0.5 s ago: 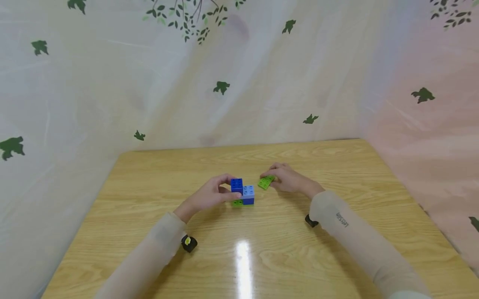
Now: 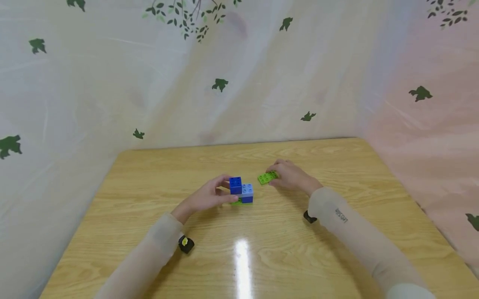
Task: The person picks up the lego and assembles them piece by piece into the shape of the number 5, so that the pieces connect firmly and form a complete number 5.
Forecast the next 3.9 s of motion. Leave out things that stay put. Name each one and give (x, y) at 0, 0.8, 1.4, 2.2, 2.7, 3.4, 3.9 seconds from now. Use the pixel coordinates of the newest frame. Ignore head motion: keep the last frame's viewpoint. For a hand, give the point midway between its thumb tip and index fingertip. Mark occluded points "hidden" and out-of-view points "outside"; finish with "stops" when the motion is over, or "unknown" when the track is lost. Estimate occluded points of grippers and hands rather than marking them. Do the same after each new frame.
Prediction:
lime green flat lego plate: (267, 178) (254, 168) (243, 171) (240, 178) stops
right hand: (268, 178) (254, 169) (244, 173) (241, 180) stops

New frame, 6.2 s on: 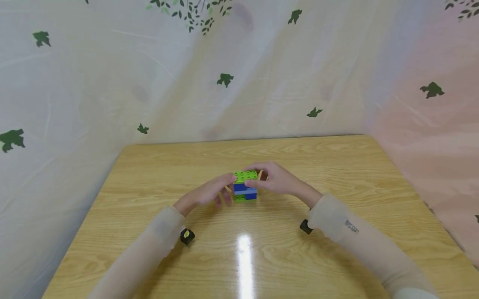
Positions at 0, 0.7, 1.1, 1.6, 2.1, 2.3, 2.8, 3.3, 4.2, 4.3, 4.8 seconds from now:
right hand: (245, 179) (256, 179) (256, 178) (257, 177) (257, 174) (258, 173) (262, 172) (260, 173) (258, 173) stops

